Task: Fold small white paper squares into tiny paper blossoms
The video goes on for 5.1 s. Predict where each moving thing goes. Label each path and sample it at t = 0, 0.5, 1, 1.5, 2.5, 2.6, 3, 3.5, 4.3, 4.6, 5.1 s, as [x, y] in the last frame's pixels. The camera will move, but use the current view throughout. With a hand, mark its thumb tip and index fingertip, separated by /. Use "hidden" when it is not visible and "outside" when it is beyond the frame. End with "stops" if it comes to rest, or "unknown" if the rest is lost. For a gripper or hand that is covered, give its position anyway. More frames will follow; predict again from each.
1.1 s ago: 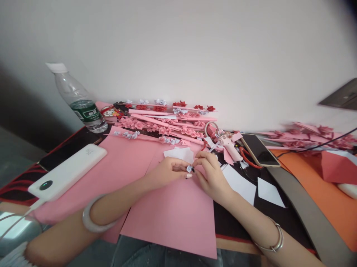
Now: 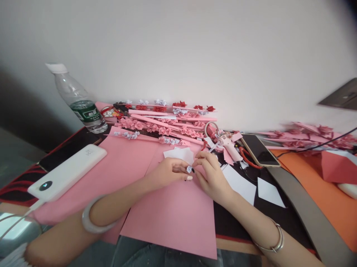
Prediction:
left hand: [192, 180]/[193, 171] [192, 180]/[194, 171] [192, 180]/[194, 171] [192, 178]/[194, 171] [191, 177]/[194, 170] [191, 175]/[194, 170] [191, 175]/[191, 171] [192, 176]/[192, 173] [190, 170]/[195, 168] [190, 170]/[196, 169] [191, 172]/[196, 170]

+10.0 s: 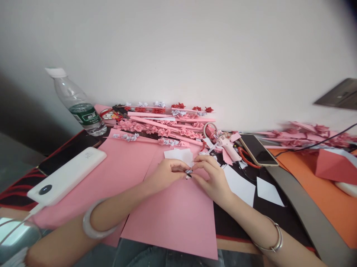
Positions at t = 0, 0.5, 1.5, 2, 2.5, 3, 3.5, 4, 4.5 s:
left hand: [188, 177]/[192, 172] [191, 179]/[191, 173] [191, 180]/[190, 176] [191, 181]/[191, 177] [191, 184]/[191, 181] [189, 171]/[190, 167] [190, 174]/[190, 170] [192, 179]/[191, 172] [193, 180]/[190, 175]
right hand: [193, 172]/[192, 170] [194, 171]/[197, 176] [192, 170]/[197, 176] [193, 170]/[196, 176] [190, 172]/[194, 177] [197, 165]/[194, 168] [196, 167]/[191, 169] [194, 170]/[195, 173] [193, 169]/[196, 174]

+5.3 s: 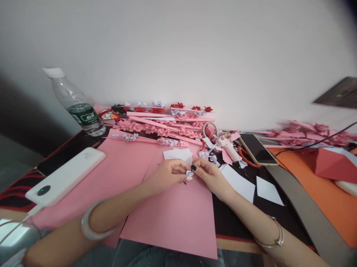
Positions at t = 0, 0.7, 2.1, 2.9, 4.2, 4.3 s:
left hand: [191, 179]/[190, 173] [191, 178]/[191, 173] [192, 177]/[190, 170] [192, 177]/[190, 172] [191, 171]/[190, 169] [191, 171]/[190, 169]

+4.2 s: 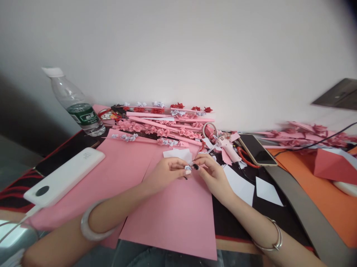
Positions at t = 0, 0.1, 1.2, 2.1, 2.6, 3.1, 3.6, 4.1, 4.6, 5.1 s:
left hand: [190, 172]/[190, 169] [191, 171]/[189, 169] [192, 178]/[191, 173] [187, 171]/[192, 164] [186, 172]/[190, 171] [187, 172]/[189, 166] [187, 171]/[192, 168] [187, 171]/[192, 169] [186, 169]/[191, 161] [186, 169]/[189, 161]
right hand: [196, 166]/[194, 167] [195, 167]/[194, 167] [191, 167]/[196, 176] [197, 167]/[194, 164] [197, 168]/[192, 169] stops

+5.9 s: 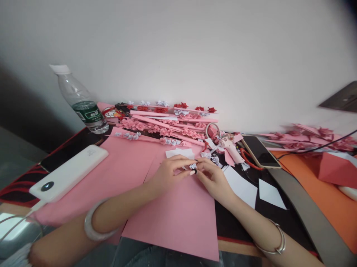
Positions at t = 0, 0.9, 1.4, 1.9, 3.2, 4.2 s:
small white paper blossom: [193, 168] [189, 165] [190, 171] [190, 174] [215, 152] [216, 160]
left hand: [192, 171]/[199, 164] [184, 165]/[190, 159] [191, 173]/[196, 167] [192, 179]/[192, 170] [180, 152]/[183, 158] [172, 153]/[175, 143]
right hand: [197, 170]/[196, 176] [201, 170]/[194, 169] [199, 170]/[194, 167] [197, 173]/[191, 174] [221, 153]/[218, 153] [226, 154]/[220, 154]

